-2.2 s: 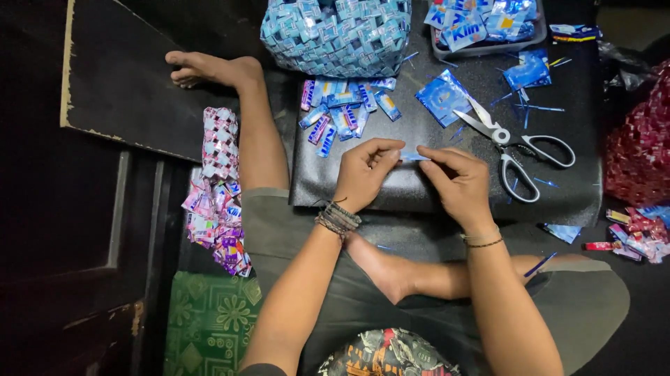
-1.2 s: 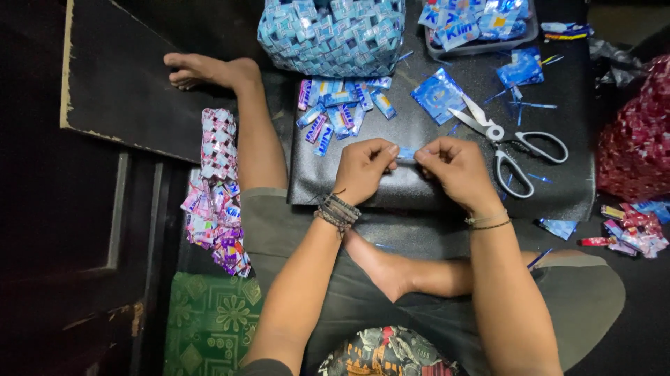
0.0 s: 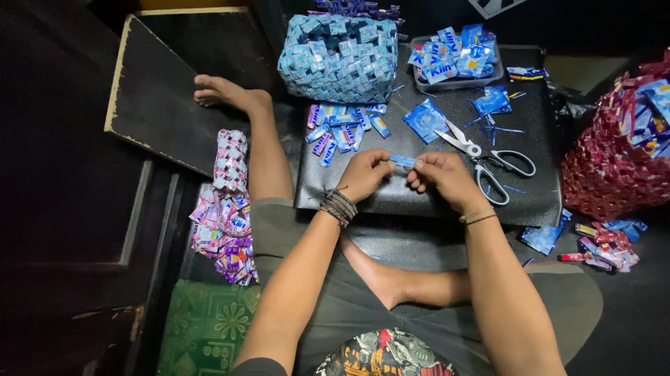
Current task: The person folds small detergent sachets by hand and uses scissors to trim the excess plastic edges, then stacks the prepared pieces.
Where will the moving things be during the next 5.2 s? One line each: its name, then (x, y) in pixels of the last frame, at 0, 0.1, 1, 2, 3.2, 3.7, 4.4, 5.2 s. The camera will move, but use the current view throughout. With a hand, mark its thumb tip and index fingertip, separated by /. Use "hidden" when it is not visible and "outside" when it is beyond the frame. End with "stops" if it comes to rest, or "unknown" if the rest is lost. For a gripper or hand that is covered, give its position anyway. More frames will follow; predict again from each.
folded blue Klin sachet: (403, 161) (407, 164) (398, 176) (372, 162) (394, 138) (355, 156) (339, 164) (342, 180)
folded blue sachet with yellow patch: (380, 126) (380, 126) (380, 126) (380, 126) (425, 137) (418, 146) (359, 166) (363, 183)
left hand: (392, 165)/(396, 167) (398, 164)/(396, 168) (385, 169)/(390, 168) (360, 166)/(361, 156) (382, 147)/(383, 139) (344, 158)/(350, 160) (347, 182)/(344, 172) (342, 192)/(343, 183)
right hand: (417, 164)/(412, 168) (418, 166)/(411, 170) (399, 183)/(397, 166) (400, 141)/(402, 131) (426, 145)/(429, 134) (417, 153)/(421, 150) (363, 183)/(361, 176) (370, 200)/(364, 182)

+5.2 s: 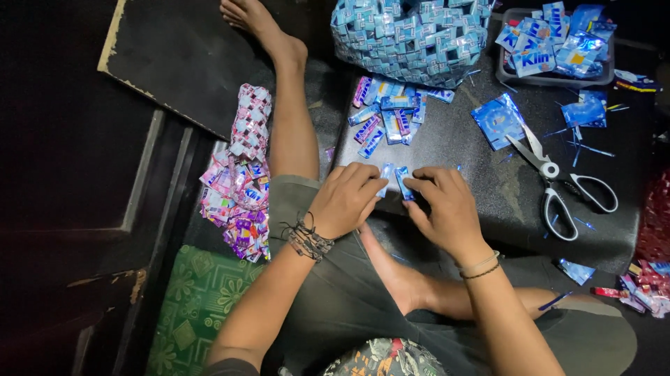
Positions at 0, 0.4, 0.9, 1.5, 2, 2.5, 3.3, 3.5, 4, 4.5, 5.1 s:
folded blue Klin sachet: (385, 178) (394, 167) (402, 165) (399, 169) (388, 170) (389, 166) (376, 160) (389, 169) hidden hidden (394, 164)
folded blue sachet with yellow patch: (405, 183) (415, 170) (413, 175) (408, 170) (400, 167) (398, 169) hidden hidden hidden hidden (405, 164)
folded pink Klin sachet: (367, 129) (367, 129) (367, 129) (367, 129) (367, 129) (367, 129) (361, 138) (360, 145) (354, 148) (348, 149) (370, 160)
folded blue Klin sachet: (373, 142) (373, 142) (373, 142) (373, 142) (373, 142) (373, 142) (376, 157) (376, 160) (379, 155) (378, 159) (382, 161)
left hand: (381, 191)/(385, 181) (389, 169)/(393, 163) (399, 165)/(401, 149) (394, 182)/(390, 166) (385, 178)/(390, 157) (363, 165)/(366, 144) (357, 165)/(366, 142) (359, 172)/(368, 155) (354, 164)/(358, 161) (352, 162)/(355, 160) (372, 177)/(370, 172)
right hand: (407, 203)/(405, 182) (427, 172)/(420, 170) (422, 170)/(425, 150) (403, 184)/(411, 161) (399, 187)/(405, 162) (400, 178)/(405, 156) (374, 187)/(376, 159) (387, 182)/(390, 156) (364, 181)/(367, 155) (365, 190)/(365, 161) (399, 205)/(396, 196)

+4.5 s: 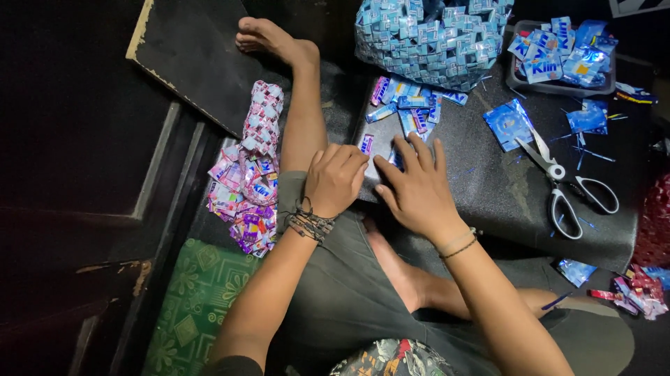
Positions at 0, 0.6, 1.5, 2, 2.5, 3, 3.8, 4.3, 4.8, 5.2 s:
folded pink Klin sachet: (366, 145) (387, 157) stops
folded light blue sachet: (380, 113) (380, 113) (380, 116) (375, 155) (378, 152) (375, 152) stops
folded pink Klin sachet: (419, 121) (419, 121) (419, 121) (419, 121) (412, 116) (412, 124) (449, 114) (440, 115) stops
folded blue sachet with yellow edge: (414, 102) (414, 102) (414, 102) (414, 102) (414, 102) (414, 102) (396, 99) (382, 121) stops
left hand: (367, 159)/(369, 158) (386, 174)/(384, 170) (371, 129)/(373, 123) (373, 148)/(374, 138) (372, 137)/(372, 128) (386, 123)/(385, 108) (397, 104)/(393, 91) (374, 120)/(367, 111) (365, 126)/(368, 124) (364, 136)/(363, 123)
right hand: (377, 187)/(378, 159) (410, 204)/(407, 194) (415, 175)/(426, 153) (415, 160)/(423, 143) (416, 130)/(426, 129) (423, 132)/(430, 130) (455, 129)/(459, 137) (440, 135)/(447, 129) (394, 141)/(396, 128) (419, 149)/(417, 136)

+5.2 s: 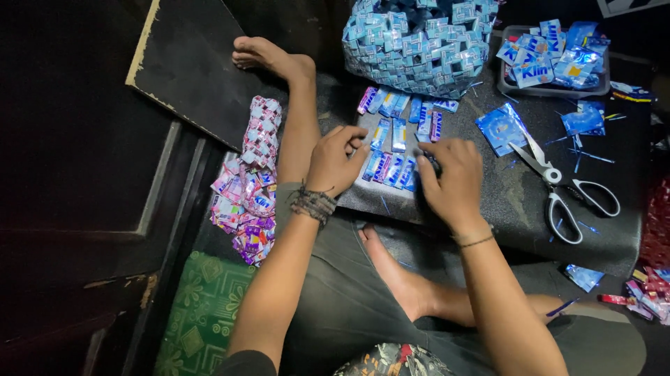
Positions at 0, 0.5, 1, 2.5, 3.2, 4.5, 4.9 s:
white-handled scissors: (552, 175) (552, 175) (552, 175) (552, 175) (552, 175) (614, 208) (612, 191)
folded pale blue sachet: (423, 136) (415, 140) (410, 136) (407, 138) hidden (397, 143) (397, 143)
left hand: (365, 149)/(364, 136) (368, 166)/(370, 155) (373, 156)/(370, 143) (374, 147)/(373, 136) (444, 163)/(445, 154) (511, 181)/(514, 161) (503, 150)/(498, 132)
right hand: (420, 159)/(417, 146) (413, 168)/(418, 155) (404, 162)/(406, 150) (421, 165)/(420, 141) (470, 197)/(469, 185) (596, 208)/(613, 206) (562, 151)/(587, 135)

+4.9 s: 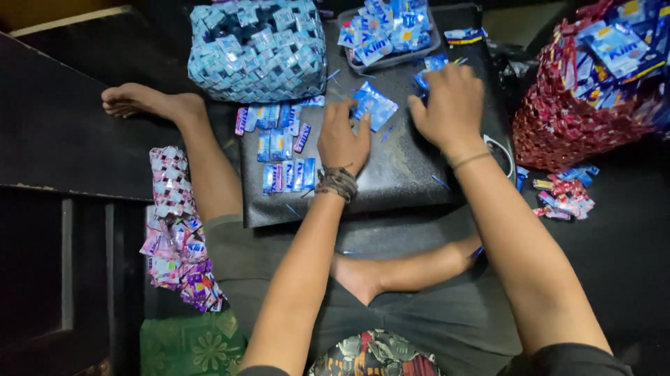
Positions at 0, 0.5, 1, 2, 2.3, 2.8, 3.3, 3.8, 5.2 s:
left hand: (365, 117)/(357, 103) (364, 116)/(357, 104) (363, 116)/(358, 106) (362, 114)/(361, 130) (368, 116)/(355, 143) (353, 108)/(353, 142) (349, 112)/(361, 135) (358, 116)/(361, 137) (360, 118)/(363, 122)
right hand: (416, 98)/(427, 78) (413, 20)/outside (415, 16)/(426, 22) (388, 114)/(385, 136) (381, 120)/(382, 134) (388, 118)/(386, 136) (399, 113)/(392, 134) (406, 112)/(392, 131) (365, 70)/(361, 53)

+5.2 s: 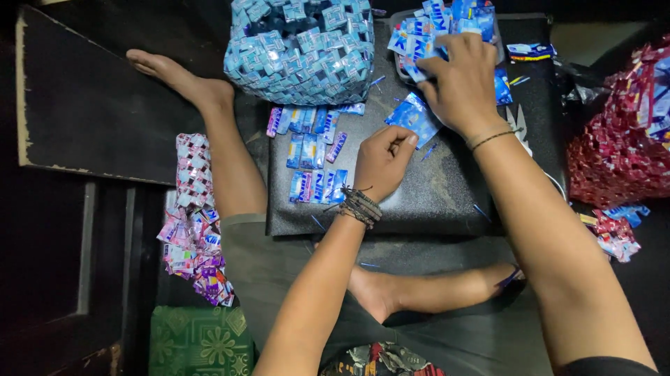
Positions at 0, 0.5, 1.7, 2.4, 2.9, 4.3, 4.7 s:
flat blue Klin sachet: hidden (413, 134) (431, 147) (428, 147) (428, 149) stops
left hand: (413, 140)/(414, 144) (419, 143)/(413, 149) (421, 147)/(416, 159) (421, 147)/(407, 163) (421, 143)/(402, 171) (429, 151)/(428, 133) (424, 149)/(423, 144)
right hand: (422, 83)/(421, 64) (424, 133)/(411, 129) (429, 144)/(431, 161) (430, 142)/(433, 162) (442, 138)/(438, 161) (435, 141)/(438, 161) (445, 134)/(440, 151)

